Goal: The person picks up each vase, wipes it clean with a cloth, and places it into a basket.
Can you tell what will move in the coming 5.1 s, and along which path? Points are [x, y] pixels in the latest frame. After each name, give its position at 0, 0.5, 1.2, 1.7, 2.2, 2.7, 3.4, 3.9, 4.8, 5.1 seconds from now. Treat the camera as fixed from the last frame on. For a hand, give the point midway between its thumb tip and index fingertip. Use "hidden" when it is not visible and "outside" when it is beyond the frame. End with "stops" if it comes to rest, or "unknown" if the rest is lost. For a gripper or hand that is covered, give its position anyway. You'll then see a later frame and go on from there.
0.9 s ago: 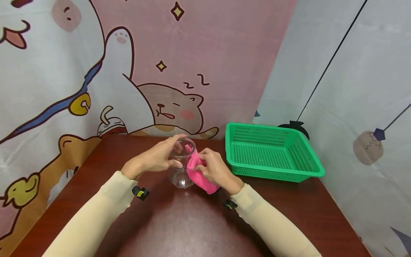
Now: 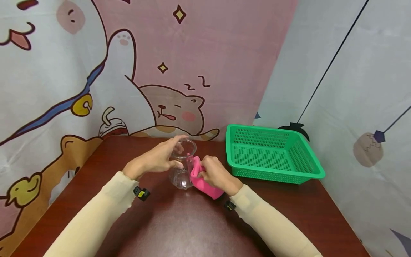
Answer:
pink cloth: [203, 181] [204, 185] [204, 185] [203, 183] [202, 176] [200, 169] [199, 164] [198, 164] [199, 172] [201, 177]
right hand: [204, 176] [206, 180] [206, 179] [204, 176] [200, 165] [200, 155] [201, 152] [199, 153] [198, 162] [198, 167]

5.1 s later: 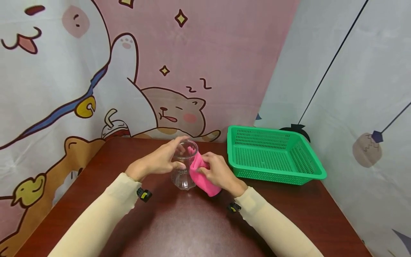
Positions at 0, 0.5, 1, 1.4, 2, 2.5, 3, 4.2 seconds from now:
pink cloth: [202, 177] [204, 182] [205, 185] [205, 186] [205, 185] [205, 183] [203, 177] [202, 163]
right hand: [200, 167] [203, 174] [207, 179] [207, 179] [204, 178] [205, 174] [201, 165] [202, 151]

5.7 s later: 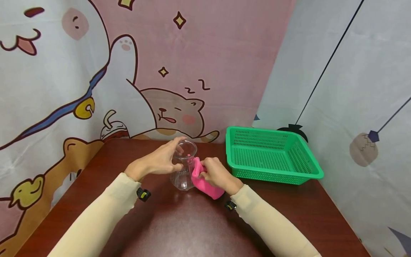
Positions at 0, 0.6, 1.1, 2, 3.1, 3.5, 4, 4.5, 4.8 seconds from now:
pink cloth: [204, 182] [205, 186] [205, 187] [202, 181] [200, 163] [201, 163] [199, 165] [199, 171] [200, 175]
right hand: [204, 174] [206, 179] [206, 180] [201, 173] [201, 151] [200, 151] [199, 155] [198, 162] [200, 168]

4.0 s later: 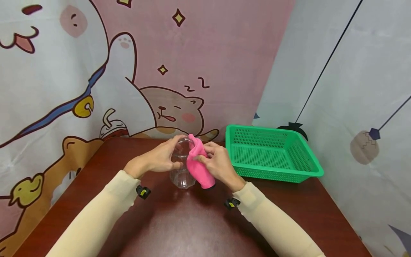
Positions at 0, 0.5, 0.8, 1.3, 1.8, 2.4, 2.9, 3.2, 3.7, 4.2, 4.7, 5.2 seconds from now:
pink cloth: [198, 163] [199, 169] [200, 174] [203, 179] [205, 184] [205, 185] [205, 184] [204, 182] [201, 175] [201, 165] [201, 161] [201, 161]
right hand: [198, 154] [198, 161] [199, 167] [203, 174] [204, 181] [203, 180] [202, 178] [202, 174] [199, 162] [201, 151] stops

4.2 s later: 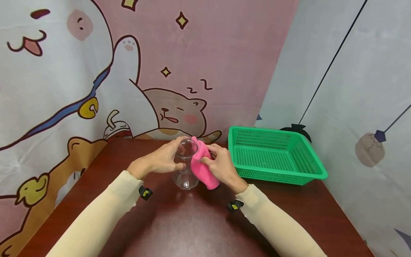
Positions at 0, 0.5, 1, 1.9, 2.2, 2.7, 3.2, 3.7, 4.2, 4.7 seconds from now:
pink cloth: [204, 166] [204, 162] [204, 162] [206, 160] [211, 156] [213, 158] [209, 164] [202, 169] [200, 172] [201, 177]
right hand: [204, 152] [203, 150] [204, 150] [208, 149] [214, 145] [216, 148] [212, 155] [203, 157] [198, 157] [196, 164]

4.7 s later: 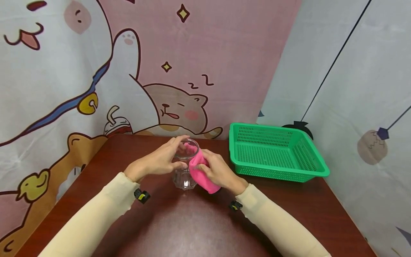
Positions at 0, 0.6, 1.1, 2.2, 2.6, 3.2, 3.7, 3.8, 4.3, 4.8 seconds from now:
pink cloth: [202, 174] [205, 180] [206, 185] [204, 179] [202, 172] [203, 163] [201, 163] [201, 163] [200, 164] [200, 172]
right hand: [197, 162] [200, 171] [205, 177] [202, 166] [199, 158] [203, 151] [200, 151] [200, 151] [200, 157] [198, 166]

